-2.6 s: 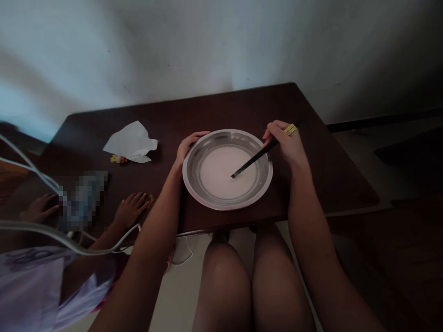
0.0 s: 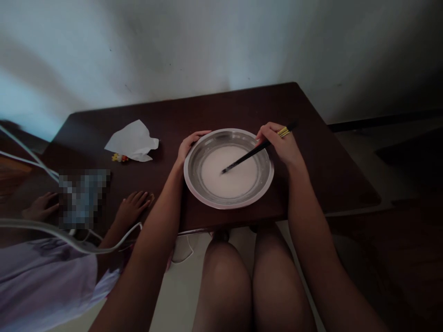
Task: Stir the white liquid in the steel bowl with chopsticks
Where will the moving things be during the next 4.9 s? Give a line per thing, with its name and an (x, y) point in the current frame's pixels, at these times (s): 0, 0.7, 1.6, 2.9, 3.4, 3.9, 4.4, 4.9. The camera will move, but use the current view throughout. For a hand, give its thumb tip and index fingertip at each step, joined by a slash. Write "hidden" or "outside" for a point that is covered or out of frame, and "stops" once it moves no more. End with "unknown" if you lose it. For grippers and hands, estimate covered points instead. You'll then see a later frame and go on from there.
black chopsticks with gold bands: (260, 148) (263, 145) (261, 145) (270, 142) (260, 147) (270, 148) (261, 148) (271, 146)
right hand: (265, 124)/(262, 139) (267, 122)/(263, 137) (265, 125)/(262, 138) (270, 120)/(267, 136) (264, 125)/(262, 139) (269, 121)/(268, 136) (264, 123)/(261, 135) (272, 119)/(266, 133)

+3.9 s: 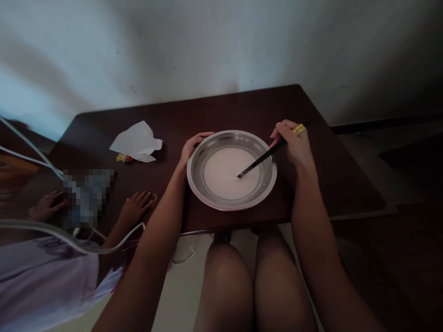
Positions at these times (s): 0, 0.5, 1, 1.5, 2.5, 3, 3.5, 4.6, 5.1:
black chopsticks with gold bands: (273, 149) (264, 149) (275, 147) (263, 148) (262, 151) (271, 142) (271, 150) (273, 147) (268, 149)
right hand: (273, 122)/(271, 138) (268, 124)/(264, 136) (276, 120)/(269, 134) (268, 126)/(262, 137) (264, 129)/(269, 145) (275, 121)/(275, 140) (276, 122)/(275, 143) (289, 114)/(281, 125) (299, 112)/(281, 128)

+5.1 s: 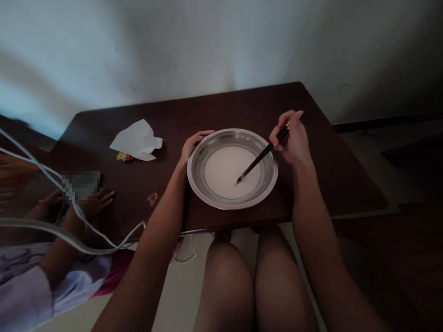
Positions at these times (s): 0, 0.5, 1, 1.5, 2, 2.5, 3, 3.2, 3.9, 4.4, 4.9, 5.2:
black chopsticks with gold bands: (270, 148) (275, 147) (260, 149) (274, 142) (263, 150) (265, 141) (274, 144) (262, 142) (260, 145) (276, 138) (265, 147) (268, 148)
right hand: (303, 108)/(283, 126) (287, 114)/(280, 130) (274, 119)/(271, 135) (289, 112)/(279, 132) (274, 118)/(268, 135) (281, 113)/(275, 132) (286, 112)/(278, 131) (280, 116)/(270, 131) (276, 118)/(267, 132) (293, 112)/(276, 126) (279, 117)/(268, 131) (279, 116)/(269, 132)

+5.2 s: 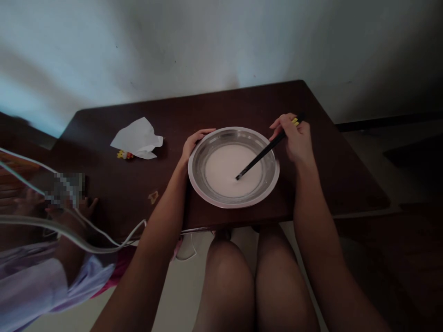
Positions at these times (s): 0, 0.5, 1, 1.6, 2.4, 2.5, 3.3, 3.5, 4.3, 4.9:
black chopsticks with gold bands: (270, 146) (262, 145) (275, 138) (261, 146) (267, 140) (277, 138) (278, 140) (267, 139) (280, 140) (264, 146)
right hand: (282, 114)/(271, 129) (278, 116)/(266, 128) (291, 109)/(278, 126) (277, 115)/(268, 133) (284, 112)/(272, 128) (293, 108)/(279, 128) (289, 110)/(280, 130) (284, 112)/(274, 131) (292, 109)/(280, 129) (284, 112)/(273, 130)

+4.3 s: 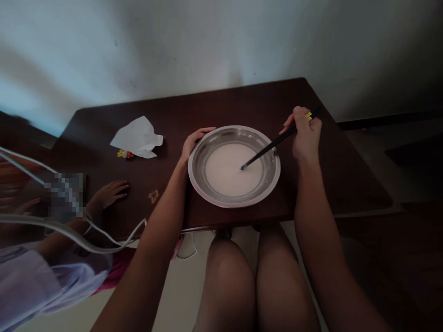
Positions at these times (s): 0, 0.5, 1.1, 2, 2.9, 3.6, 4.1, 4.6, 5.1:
black chopsticks with gold bands: (280, 138) (264, 145) (278, 137) (264, 145) (277, 137) (279, 136) (265, 146) (275, 136) (268, 145)
right hand: (293, 106)/(281, 128) (285, 110)/(274, 129) (295, 106)/(280, 125) (280, 112)/(272, 131) (293, 106)/(281, 127) (293, 107)/(279, 127) (280, 113)/(272, 131) (291, 107)/(280, 129) (282, 111)/(276, 133)

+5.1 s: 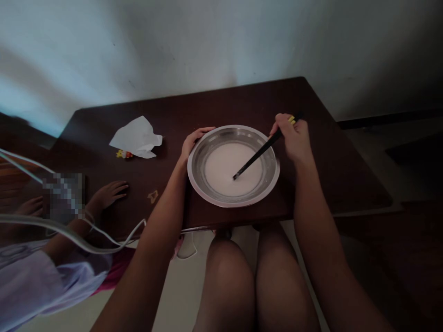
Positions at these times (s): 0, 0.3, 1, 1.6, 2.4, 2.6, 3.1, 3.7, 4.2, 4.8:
black chopsticks with gold bands: (268, 145) (273, 140) (279, 138) (267, 139) (279, 135) (266, 142) (278, 135) (266, 140) (281, 134) (272, 134)
right hand: (281, 111)/(275, 132) (289, 108)/(279, 131) (295, 105)/(283, 129) (285, 109)/(276, 131) (298, 104)/(281, 129) (282, 111)/(272, 133) (295, 105)/(280, 128) (282, 110)/(275, 132) (295, 104)/(281, 129) (288, 107)/(276, 130)

